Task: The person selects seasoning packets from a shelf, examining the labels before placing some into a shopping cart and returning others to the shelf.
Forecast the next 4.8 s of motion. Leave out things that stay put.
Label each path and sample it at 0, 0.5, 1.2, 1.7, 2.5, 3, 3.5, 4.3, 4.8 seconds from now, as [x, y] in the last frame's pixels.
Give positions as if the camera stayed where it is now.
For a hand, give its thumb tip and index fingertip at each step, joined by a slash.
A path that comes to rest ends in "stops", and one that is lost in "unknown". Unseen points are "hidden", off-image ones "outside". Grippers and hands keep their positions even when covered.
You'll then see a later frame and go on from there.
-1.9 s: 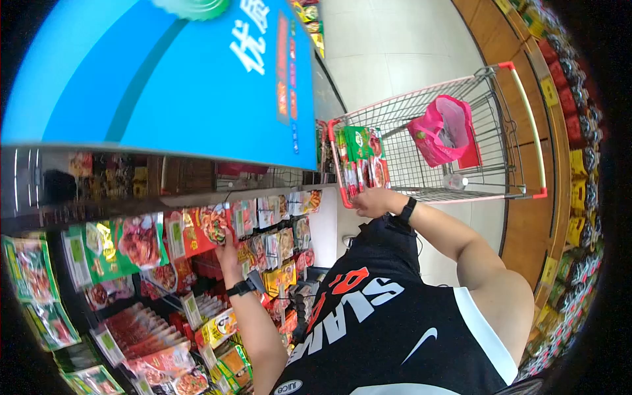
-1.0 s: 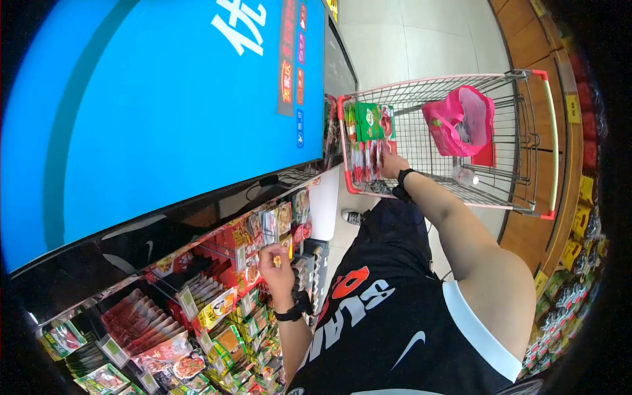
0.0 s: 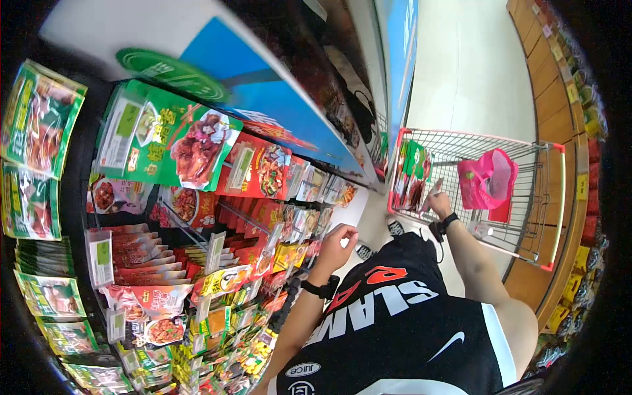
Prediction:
red and white seasoning packet: [431, 196] [354, 222] [264, 260] [250, 248] [236, 246] [216, 229] [210, 222] [191, 208] [191, 209]
left hand: [357, 235]/[354, 232] [368, 252]/[351, 218] [271, 270]/[277, 271] [256, 263]/[257, 256] [247, 259]/[255, 257] [236, 248]/[240, 237] [249, 261]/[253, 248] [307, 288]/[308, 284] [357, 265]/[356, 259]
right hand: [429, 194]/[431, 201] [357, 240]/[346, 239] [258, 246]/[250, 223] [244, 236]/[243, 232] [248, 247]/[235, 222] [241, 251]/[212, 245] [226, 248]/[204, 244] [224, 245]/[216, 234] [394, 197]/[393, 196]

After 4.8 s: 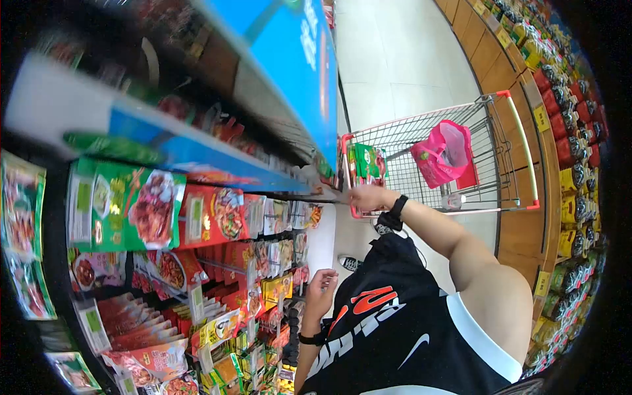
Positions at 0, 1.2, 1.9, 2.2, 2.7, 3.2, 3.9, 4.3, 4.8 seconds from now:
green sauce packet: [369, 161] [378, 151] [343, 230] [268, 258] [171, 250] [144, 209] [137, 203] [139, 202] [140, 216]
left hand: [336, 278]/[334, 273] [377, 264]/[373, 260] [361, 253]/[354, 234] [296, 284]/[288, 270] [217, 287]/[191, 274] [170, 256]/[152, 242] [159, 254]/[148, 238] [176, 281]/[141, 270] [256, 318]/[215, 313]
right hand: [351, 203]/[351, 202] [374, 155]/[373, 156] [337, 248]/[342, 242] [292, 290]/[267, 283] [204, 304]/[158, 271] [160, 261]/[127, 225] [152, 253]/[118, 220] [155, 244]/[120, 214] [142, 240]/[105, 222]

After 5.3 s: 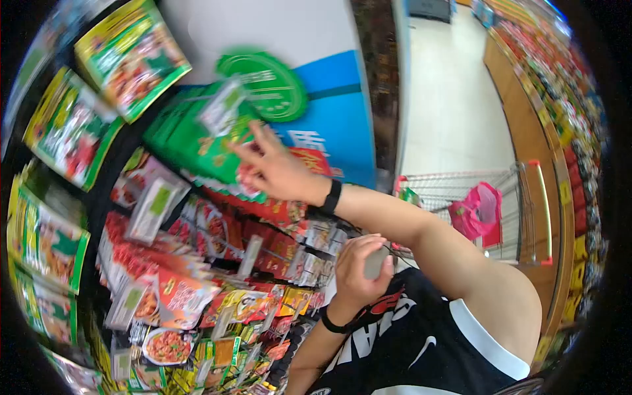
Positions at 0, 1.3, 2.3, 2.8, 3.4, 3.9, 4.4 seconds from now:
green sauce packet: [410, 197] [415, 197] [441, 215] [385, 230] [346, 202] [301, 222] [283, 155]
left hand: [387, 254]/[378, 242] [431, 254]/[428, 251] [414, 246]/[402, 220] [386, 258]/[383, 244] [355, 270]/[317, 251] [330, 269]/[318, 257] [319, 291]/[317, 288]
right hand: [249, 178]/[232, 145] [407, 209]/[405, 200] [452, 206]/[445, 196] [410, 200]/[407, 188] [358, 235]/[343, 215] [326, 238]/[317, 217] [286, 158]/[282, 153]

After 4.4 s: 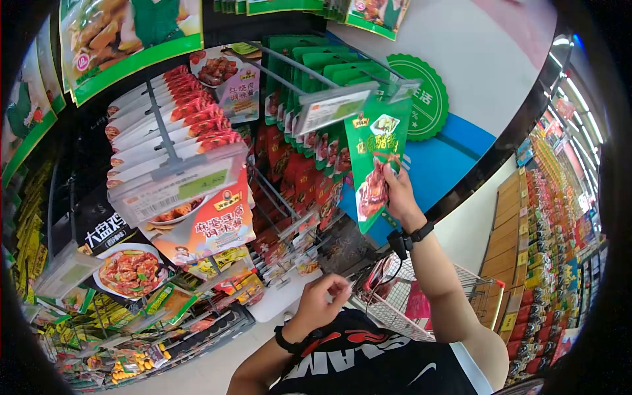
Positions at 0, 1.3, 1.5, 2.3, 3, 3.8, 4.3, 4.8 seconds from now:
green sauce packet: [377, 158] [368, 142] [361, 147] [347, 129] [341, 101] [358, 135] stops
red and white seasoning packet: hidden hidden hidden hidden hidden hidden [425, 271] [400, 281]
left hand: [348, 289]/[346, 285] [328, 287]/[324, 285] [326, 290]/[323, 288] [316, 303]/[312, 303] [310, 305]/[306, 303] [315, 306]/[311, 305] [368, 307]/[363, 306] [406, 297]/[402, 297]
right hand: [386, 162]/[378, 156] [383, 136]/[381, 130] [372, 134]/[380, 126] [341, 148]/[367, 110] [323, 108]/[365, 71] [353, 181]/[375, 150] [379, 268]/[388, 271] [393, 293]/[394, 292]

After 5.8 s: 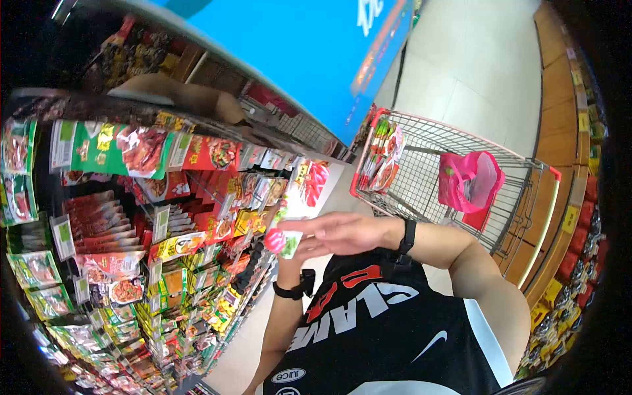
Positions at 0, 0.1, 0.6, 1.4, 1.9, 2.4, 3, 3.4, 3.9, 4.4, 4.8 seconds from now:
red and white seasoning packet: [299, 205] [283, 208] [239, 221] [207, 223] [202, 219] [203, 219] [187, 205] [157, 192] [153, 179] [161, 182] [161, 182]
left hand: [319, 229]/[307, 212] [299, 229]/[290, 215] [258, 247]/[263, 247] [225, 245]/[227, 241] [216, 239]/[217, 232] [216, 242]/[218, 234] [217, 233]/[210, 223] [237, 256]/[238, 247] [255, 262]/[253, 250] [304, 257]/[305, 245] [343, 259]/[344, 246]
right hand: [318, 235]/[283, 227] [303, 238]/[266, 235] [266, 213]/[260, 199] [204, 211]/[203, 204] [194, 209]/[196, 205] [191, 208]/[193, 200] [189, 222]/[172, 212] [167, 213]/[146, 205] [173, 210]/[156, 199] [322, 214]/[325, 208] [378, 196]/[380, 184]

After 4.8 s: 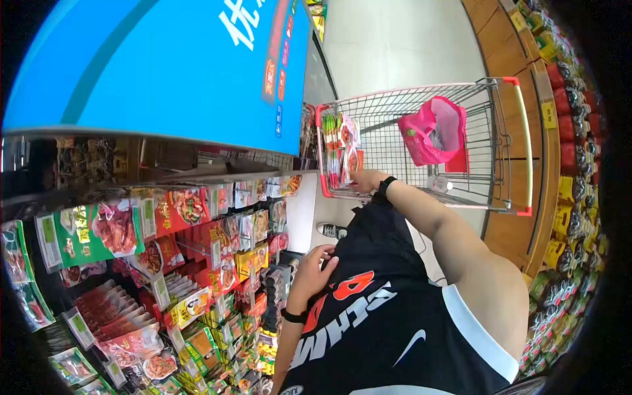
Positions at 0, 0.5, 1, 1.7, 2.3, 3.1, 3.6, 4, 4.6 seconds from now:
red and white seasoning packet: [351, 165] [346, 166] [346, 168] [355, 161] [343, 214] [271, 325] [244, 304] [216, 282] [198, 273]
left hand: [337, 260]/[332, 247] [354, 257]/[346, 245] [360, 254]/[352, 243] [357, 264]/[350, 255] [329, 280]/[323, 271] [314, 331]/[257, 324] [276, 317]/[265, 305] [246, 294]/[236, 286] [221, 279]/[211, 273]
right hand: [352, 187]/[350, 175] [347, 177]/[347, 171] [350, 172]/[339, 156] [357, 159]/[360, 158] [344, 221]/[349, 205] [255, 341]/[256, 343] [253, 305]/[243, 289] [208, 275]/[205, 273] [182, 264]/[179, 262]

